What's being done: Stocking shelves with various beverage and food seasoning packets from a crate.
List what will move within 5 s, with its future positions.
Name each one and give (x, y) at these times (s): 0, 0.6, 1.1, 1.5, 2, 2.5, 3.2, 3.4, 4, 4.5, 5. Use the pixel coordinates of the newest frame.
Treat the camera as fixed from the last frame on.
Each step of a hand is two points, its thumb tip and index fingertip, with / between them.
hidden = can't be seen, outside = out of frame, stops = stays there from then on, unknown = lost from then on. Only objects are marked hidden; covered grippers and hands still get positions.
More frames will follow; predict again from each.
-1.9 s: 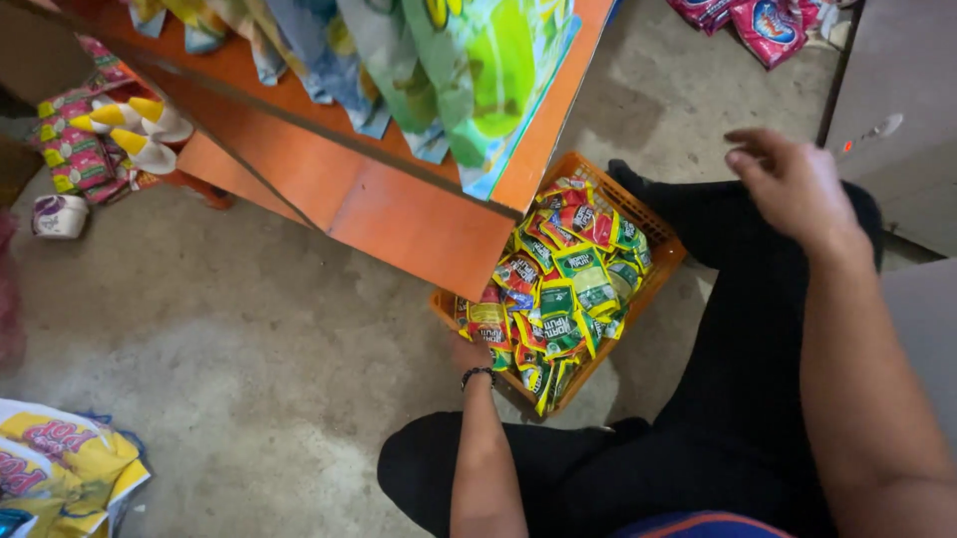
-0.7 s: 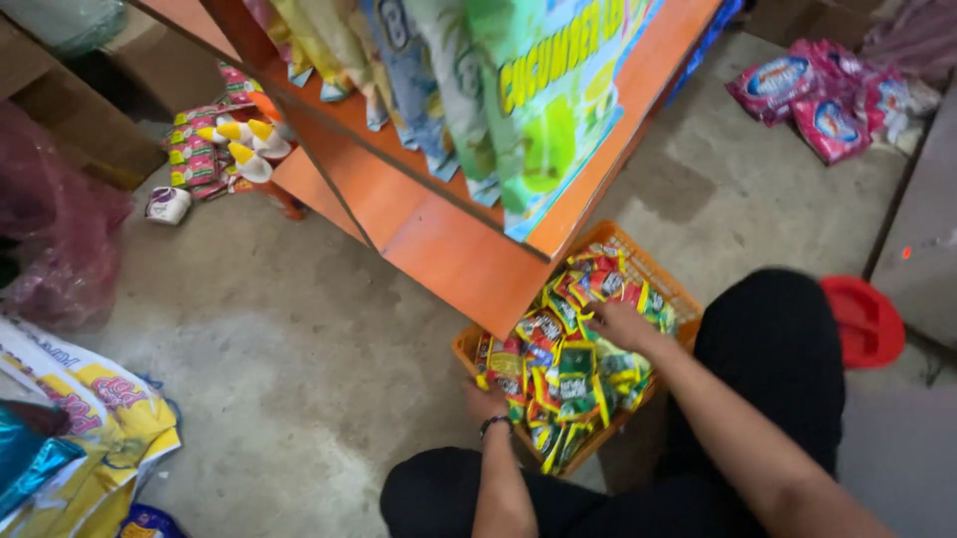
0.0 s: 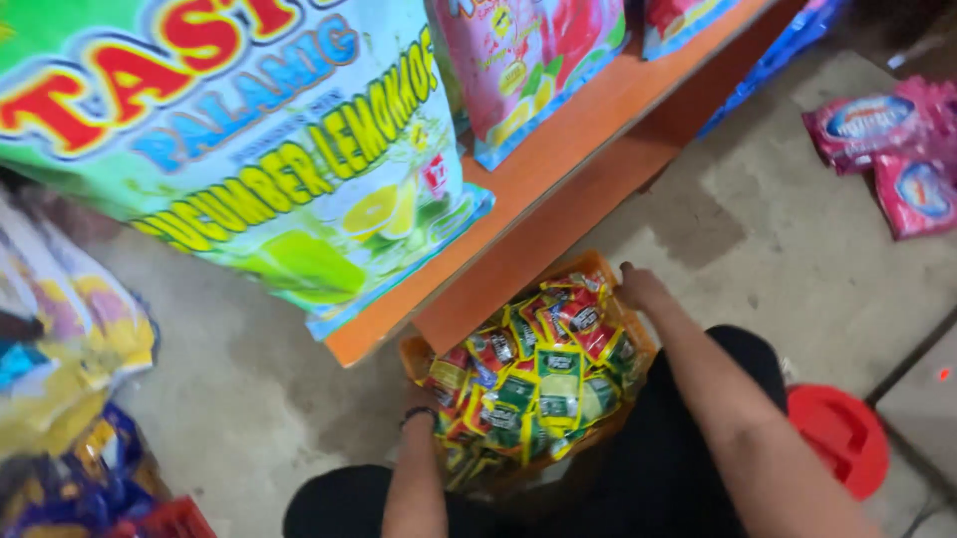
orange plastic crate of seasoning pouches: (531, 374) (549, 382) (552, 380) (554, 394) (557, 393) (556, 379) (559, 396) (559, 398) (549, 392) (546, 402) (546, 402)
left hand: (431, 380)/(418, 381) (435, 386)/(415, 389) (446, 355)/(432, 328) (436, 349)/(429, 347) (436, 371)/(435, 360) (446, 363)/(441, 348) (437, 365)/(439, 351) (425, 366)/(433, 352) (437, 372)/(436, 333) (430, 360)/(430, 331) (567, 403)/(564, 387)
right hand: (615, 291)/(624, 268) (612, 309)/(620, 282) (635, 320)/(636, 304) (636, 329)/(640, 316) (642, 327)/(647, 316) (641, 339)/(643, 320) (646, 347)/(659, 360) (645, 353)/(659, 363) (652, 376)/(663, 387) (653, 346)/(666, 330) (604, 348)/(608, 339)

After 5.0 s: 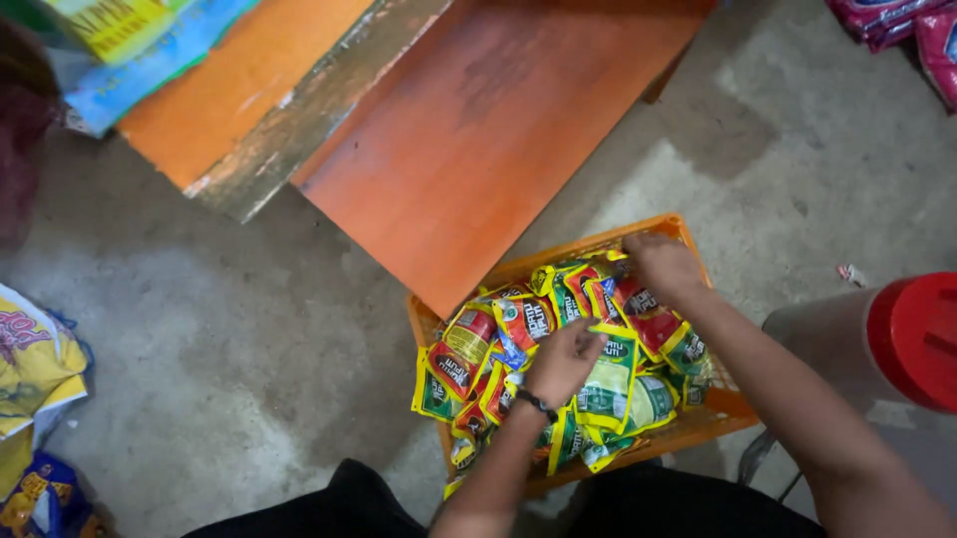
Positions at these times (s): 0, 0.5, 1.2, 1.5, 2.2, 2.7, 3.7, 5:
red Datu Puti soy sauce pouch: (606, 300) (584, 284) (596, 279) (581, 265) (563, 307) (557, 311) (550, 298) (485, 296)
left hand: (606, 343)/(595, 323) (606, 307)/(582, 279) (610, 343)/(576, 269) (584, 308)/(558, 261) (568, 322)/(558, 288) (552, 318)/(547, 293) (580, 323)/(573, 321) (453, 278)/(483, 256)
right hand: (630, 261)/(633, 249) (608, 261)/(597, 256) (611, 234)/(597, 248) (609, 235)/(593, 248) (579, 312)/(569, 287) (581, 304)/(576, 285) (592, 276)/(585, 264) (531, 344)/(531, 274)

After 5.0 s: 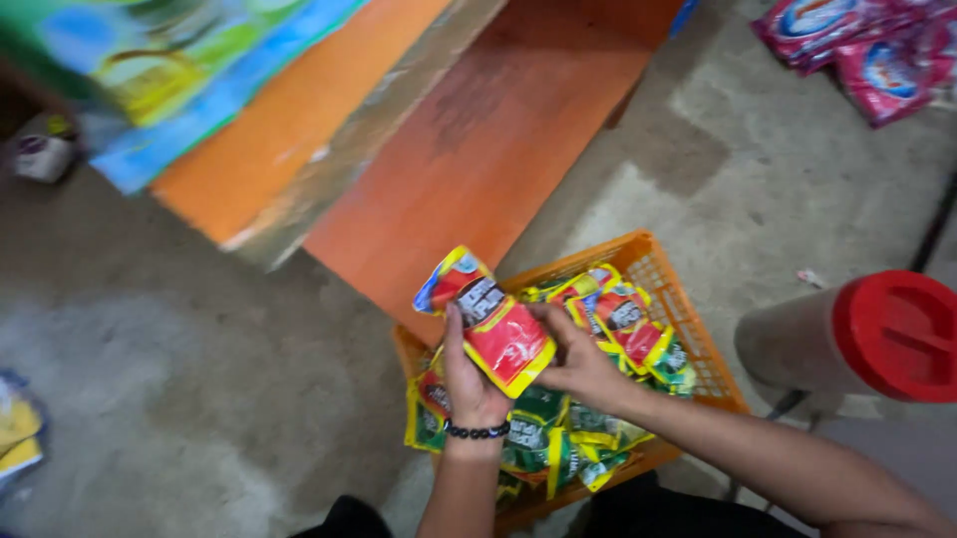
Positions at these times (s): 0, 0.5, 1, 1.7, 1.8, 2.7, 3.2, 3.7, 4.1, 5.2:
red Datu Puti soy sauce pouch: (486, 321) (489, 309) (528, 306) (485, 261) (464, 256) (473, 238) (468, 228) (462, 216) (458, 206) (443, 194)
left hand: (449, 307)/(478, 288) (446, 298)/(473, 279) (452, 294)/(462, 280) (487, 234)/(481, 239) (478, 202)/(469, 211) (455, 218)/(453, 218) (457, 233)/(449, 214) (457, 253)/(435, 218) (451, 236)/(439, 212) (442, 231)/(420, 208)
right hand: (521, 375)/(523, 307) (535, 333)/(528, 292) (590, 292)/(585, 286) (486, 284)/(476, 259) (472, 264)/(461, 246) (490, 206)/(492, 203) (499, 193)/(497, 192) (480, 243)/(469, 211) (470, 231)/(466, 207) (458, 227)/(458, 197)

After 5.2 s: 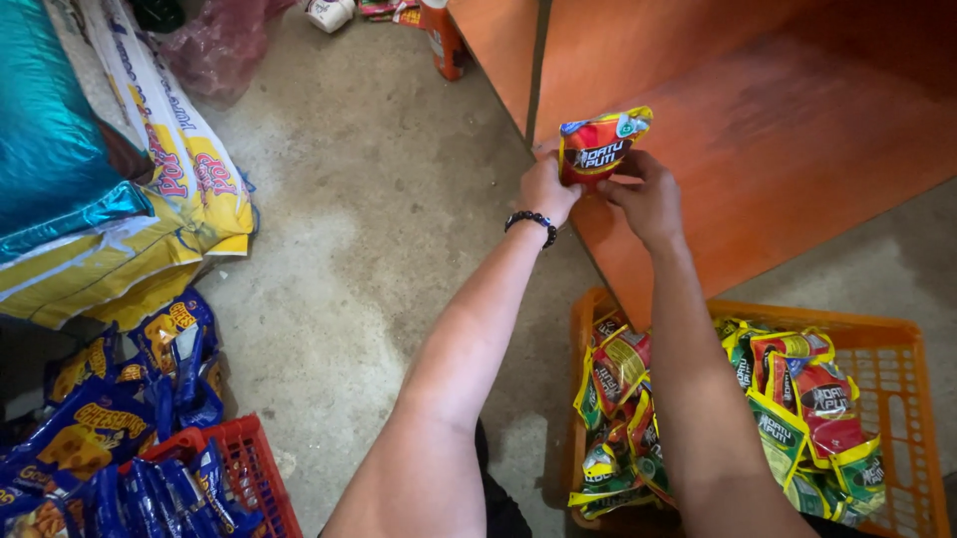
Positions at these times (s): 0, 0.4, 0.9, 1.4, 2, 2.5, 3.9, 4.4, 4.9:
red Datu Puti soy sauce pouch: (598, 149) (600, 129) (589, 133) (586, 127) (592, 121) (585, 115) (576, 147) (561, 137) (542, 140)
left hand: (581, 186)/(567, 159) (576, 164)/(563, 142) (569, 164)/(558, 145) (572, 162)/(556, 146) (575, 156)/(559, 151) (570, 150)/(553, 143) (573, 169)/(536, 157) (555, 161)/(532, 154) (542, 168)/(516, 153)
right hand: (603, 185)/(613, 155) (599, 162)/(608, 139) (593, 161)/(603, 138) (587, 161)/(603, 128) (589, 157)/(608, 123) (585, 155)/(605, 119) (580, 178)/(592, 148) (577, 174)/(588, 134) (562, 181)/(568, 141)

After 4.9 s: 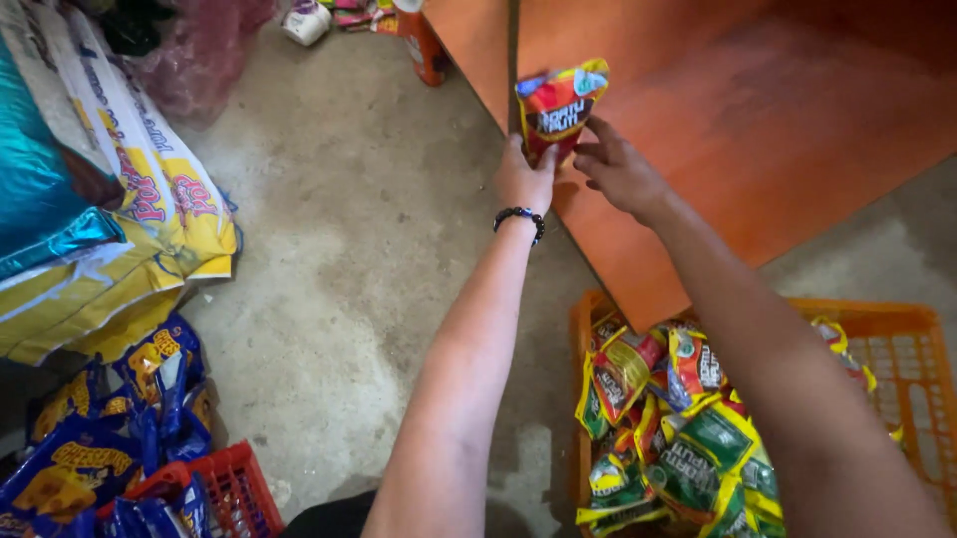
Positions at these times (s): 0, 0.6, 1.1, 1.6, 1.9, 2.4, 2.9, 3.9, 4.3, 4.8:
red Datu Puti soy sauce pouch: (559, 111) (552, 87) (547, 80) (540, 89) stops
red Datu Puti soy sauce pouch: (622, 371) (622, 371) (622, 371) (622, 371) (622, 371) (626, 306) (638, 329) (728, 299) (777, 249) (705, 261)
left hand: (554, 145)/(525, 130) (550, 125)/(518, 110) (538, 129)/(509, 115) (576, 245)/(560, 223) (608, 312)/(600, 302) (588, 318)/(586, 303) (617, 315)/(619, 300) (714, 376)/(686, 278) (674, 318)/(675, 265) (662, 304)/(648, 263)
right hand: (578, 159)/(583, 114) (567, 132)/(575, 99) (572, 133)/(579, 98) (628, 209)/(622, 186) (657, 313)/(649, 292) (642, 346)/(625, 310) (638, 351)/(625, 296) (727, 266)/(699, 262) (750, 290)/(731, 225) (686, 295)/(681, 252)

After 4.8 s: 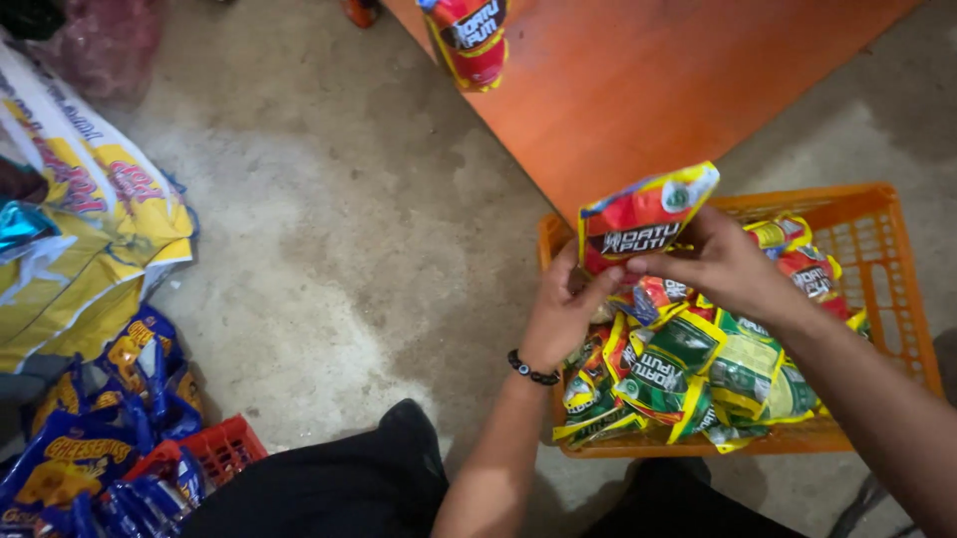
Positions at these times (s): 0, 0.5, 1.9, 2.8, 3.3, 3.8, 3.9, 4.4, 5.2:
red Datu Puti soy sauce pouch: (643, 227) (571, 198) (629, 136) (591, 131) (583, 150) (584, 158) (583, 154) (580, 149) (578, 147)
left hand: (616, 273)/(605, 233) (587, 247)/(577, 221) (574, 116)/(571, 124) (561, 179)/(546, 166) (554, 178)/(537, 166) (556, 179)/(540, 173) (555, 179)/(537, 175) (554, 174)/(534, 164) (558, 175)/(542, 170)
right hand: (640, 264)/(638, 222) (627, 226)/(615, 194) (608, 174)/(619, 129) (583, 178)/(597, 137) (580, 178)/(591, 141) (577, 177)/(590, 146) (577, 178)/(591, 146) (577, 174)/(592, 142) (582, 176)/(598, 143)

